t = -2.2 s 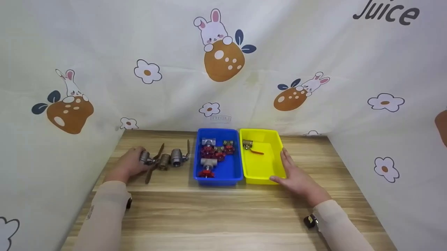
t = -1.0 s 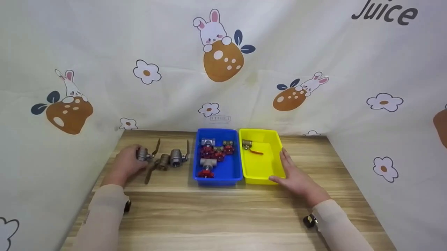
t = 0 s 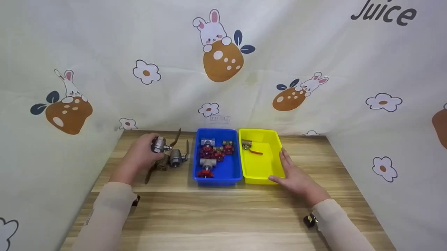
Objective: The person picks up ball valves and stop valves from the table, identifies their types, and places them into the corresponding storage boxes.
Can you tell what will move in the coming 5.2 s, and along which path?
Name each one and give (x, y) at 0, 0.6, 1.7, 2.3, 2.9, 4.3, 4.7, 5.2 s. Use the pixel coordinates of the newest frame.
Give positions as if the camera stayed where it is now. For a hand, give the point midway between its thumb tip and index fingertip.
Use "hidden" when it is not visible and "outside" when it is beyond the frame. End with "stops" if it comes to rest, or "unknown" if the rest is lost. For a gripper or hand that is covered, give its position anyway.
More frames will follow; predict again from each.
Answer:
silver ball valve with brown lever: (160, 145) (183, 144) (211, 143) (225, 143) (239, 141) (258, 142) (260, 143) (262, 146)
left hand: (159, 147) (183, 146) (212, 146) (226, 146) (241, 145) (258, 146) (259, 149) (261, 152)

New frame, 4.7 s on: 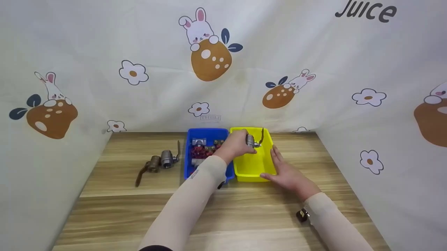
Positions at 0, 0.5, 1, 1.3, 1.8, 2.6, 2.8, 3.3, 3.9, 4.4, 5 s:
silver ball valve with brown lever: (251, 142) (253, 144) (254, 148) (256, 150) (256, 152) (256, 157) (256, 158) (252, 157) stops
left hand: (250, 147) (252, 150) (254, 156) (256, 156) (254, 158) (252, 163) (253, 162) (251, 151) (226, 143) (195, 143) (167, 145)

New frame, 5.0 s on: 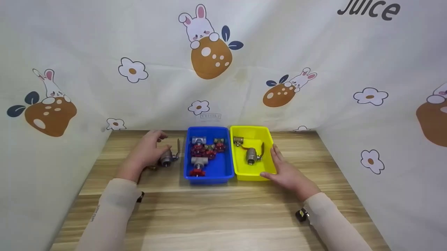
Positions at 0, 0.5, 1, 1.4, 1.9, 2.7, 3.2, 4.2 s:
brass ball valve with brown lever: (154, 162) (154, 162) (154, 162) (154, 160) (154, 159) (154, 160) (155, 157) (172, 147)
left hand: (167, 143) (159, 148) (158, 157) (155, 163) (156, 165) (155, 167) (157, 161) (175, 151)

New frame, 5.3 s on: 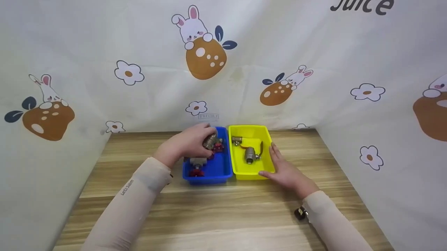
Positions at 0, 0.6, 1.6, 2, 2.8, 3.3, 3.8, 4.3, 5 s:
brass ball valve with brown lever: (210, 141) (226, 134) (248, 126) (253, 125) (257, 124) (258, 124) (256, 129) (257, 131) (258, 134)
left hand: (214, 147) (228, 141) (248, 134) (253, 131) (257, 128) (258, 129) (256, 132) (256, 135) (257, 140)

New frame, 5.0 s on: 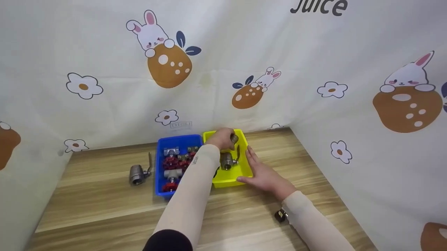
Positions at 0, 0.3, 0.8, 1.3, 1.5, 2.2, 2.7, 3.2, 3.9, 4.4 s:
left hand: (232, 144) (232, 147) (231, 150) (231, 150) (232, 148) (233, 144) (216, 141) (193, 140) (151, 147) (137, 156)

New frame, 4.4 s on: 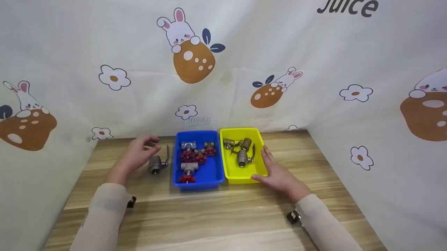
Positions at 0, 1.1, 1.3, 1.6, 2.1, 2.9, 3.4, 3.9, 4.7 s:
left hand: (157, 146) (154, 153) (156, 157) (157, 162) (157, 165) (156, 167) (155, 168) (154, 166) (152, 158)

